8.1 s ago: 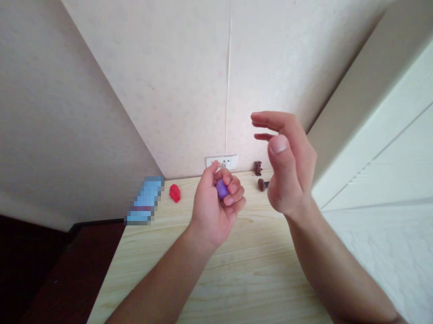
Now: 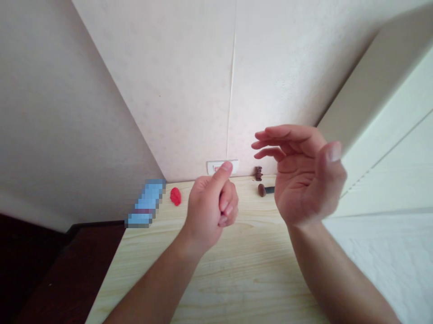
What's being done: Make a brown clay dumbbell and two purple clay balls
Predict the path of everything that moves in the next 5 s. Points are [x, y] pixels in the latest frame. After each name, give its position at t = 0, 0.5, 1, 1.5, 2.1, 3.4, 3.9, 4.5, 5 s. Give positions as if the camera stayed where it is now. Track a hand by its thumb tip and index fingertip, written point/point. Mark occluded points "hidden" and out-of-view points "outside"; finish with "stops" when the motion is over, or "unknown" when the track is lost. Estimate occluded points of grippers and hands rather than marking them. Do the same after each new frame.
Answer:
purple clay ball: [224, 198] [218, 192] [221, 193] [216, 223] [230, 215] [237, 204] [242, 210] [245, 213] [249, 215]
left hand: [231, 162]/[221, 207] [227, 163]/[221, 192] [233, 172]/[236, 159] [214, 195]/[228, 189] [231, 221]/[230, 210] [210, 204]/[203, 223] [211, 207]/[199, 226] [216, 209]/[202, 231] [215, 208]/[202, 229]
right hand: [323, 136]/[272, 135] [331, 125]/[274, 134] [282, 137]/[258, 142] [225, 235]/[228, 207] [231, 227]/[231, 207] [234, 204]/[233, 201] [235, 212]/[240, 203] [234, 205]/[238, 224] [232, 207]/[239, 226]

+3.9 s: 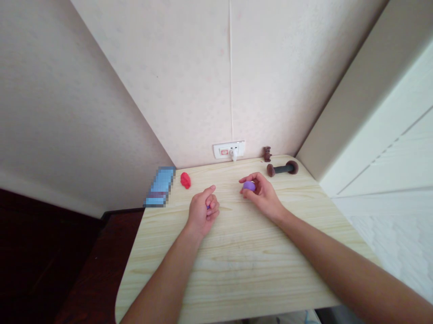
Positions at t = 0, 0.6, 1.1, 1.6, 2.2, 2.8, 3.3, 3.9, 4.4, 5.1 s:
purple clay ball: [249, 188] [253, 191] [256, 193] [255, 191] [252, 195] stops
purple clay ball: [208, 209] hidden hidden [215, 202] [207, 209] [215, 205] [209, 211] [215, 196] [212, 204] [202, 202]
left hand: [218, 186]/[207, 204] [222, 187]/[211, 208] [222, 187]/[210, 206] [225, 191]/[218, 194] [214, 184]/[206, 206] [224, 187]/[225, 185] [219, 185]/[208, 206] [220, 184]/[221, 190] [219, 185]/[220, 204] [206, 182]/[204, 198]
right hand: [242, 190]/[247, 182] [240, 183]/[246, 202] [238, 185]/[246, 203] [240, 188]/[240, 190] [238, 188]/[253, 208] [240, 185]/[239, 199] [235, 192]/[238, 198] [236, 191]/[238, 199] [235, 191]/[239, 200] [236, 191]/[247, 204]

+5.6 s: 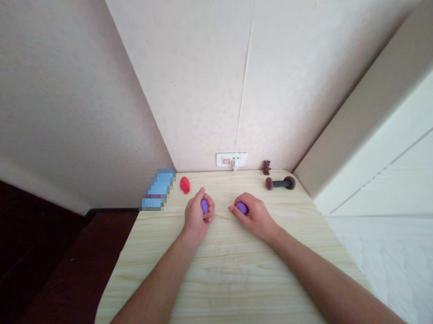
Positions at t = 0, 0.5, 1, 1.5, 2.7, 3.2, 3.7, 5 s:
purple clay ball: [242, 208] [236, 205] [236, 203] stops
purple clay ball: [204, 206] [209, 208] [203, 210] [208, 206] hidden [256, 172] [270, 166] [289, 133]
left hand: [207, 188]/[210, 203] [215, 196]/[216, 187] [206, 188]/[206, 204] [209, 192]/[209, 201] [210, 180]/[221, 163] [245, 139]/[253, 126] [231, 136]/[268, 134] unknown
right hand: [231, 207]/[234, 209] [231, 211]/[228, 199] [233, 210]/[229, 195] [233, 209]/[231, 193] [180, 226]/[180, 166] [224, 172]/[227, 113] [268, 175]/[237, 115] [288, 106]/[278, 116]

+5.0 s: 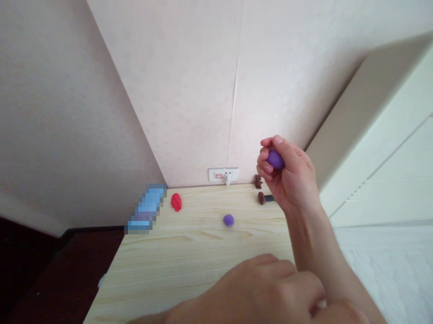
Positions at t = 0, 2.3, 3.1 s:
purple clay ball: [275, 159] [259, 172] [261, 170]
right hand: [273, 136]/[264, 143] [247, 152]/[244, 152] [254, 158]/[251, 157]

